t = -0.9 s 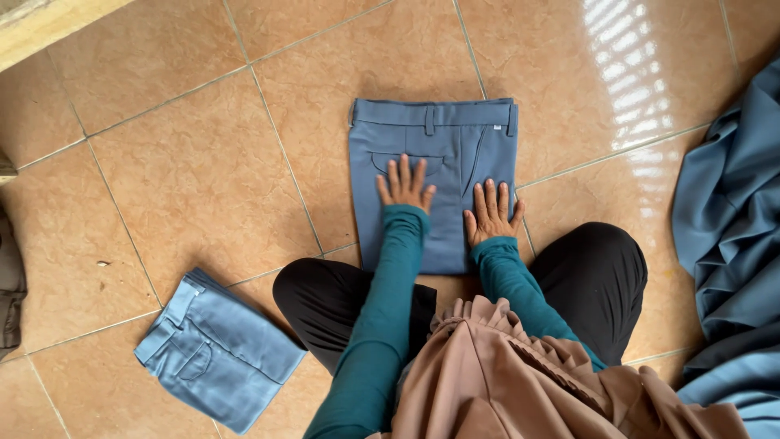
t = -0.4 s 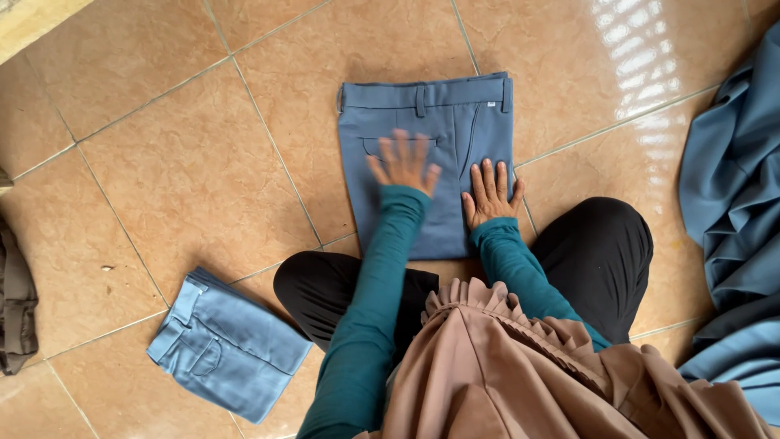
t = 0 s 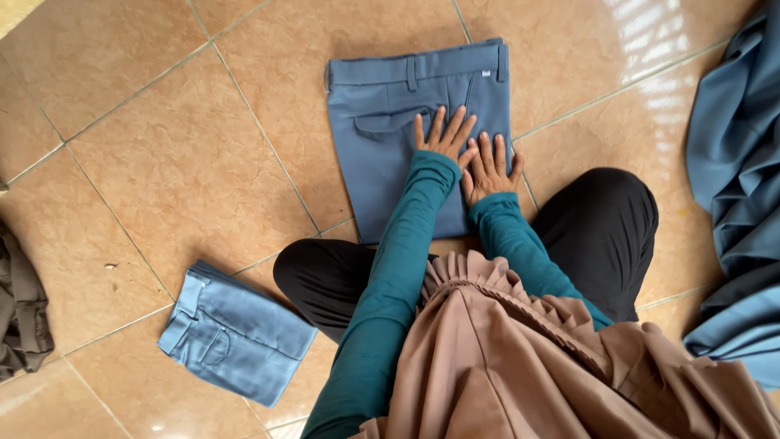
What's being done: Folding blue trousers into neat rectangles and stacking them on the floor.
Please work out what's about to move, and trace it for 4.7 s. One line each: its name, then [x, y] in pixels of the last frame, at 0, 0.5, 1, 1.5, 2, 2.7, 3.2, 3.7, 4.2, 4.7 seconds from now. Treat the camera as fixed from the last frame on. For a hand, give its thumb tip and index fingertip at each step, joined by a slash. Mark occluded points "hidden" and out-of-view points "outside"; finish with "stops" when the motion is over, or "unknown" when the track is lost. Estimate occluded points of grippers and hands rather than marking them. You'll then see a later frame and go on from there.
folded blue trousers: [422, 139] [422, 139] [422, 139] [436, 145] [376, 175] [230, 378] [218, 377] [231, 360] [256, 357] [269, 356]
left hand: [474, 151]/[474, 120] [405, 182]/[389, 160] [379, 163]/[339, 156] [386, 168]/[367, 169] [313, 180]/[294, 178] [214, 414]/[212, 422] [216, 425]/[219, 433] [233, 397]/[212, 411] [236, 393]/[211, 400] [231, 391]/[203, 404]
right hand: [463, 171]/[470, 140] [460, 172]/[469, 140] [459, 171]/[474, 139] [488, 144]/[507, 132] [419, 148]/[432, 131] [269, 332]/[268, 306] [264, 322]/[263, 307] [279, 333]/[266, 301] [308, 347]/[310, 303] [306, 322]/[299, 301]

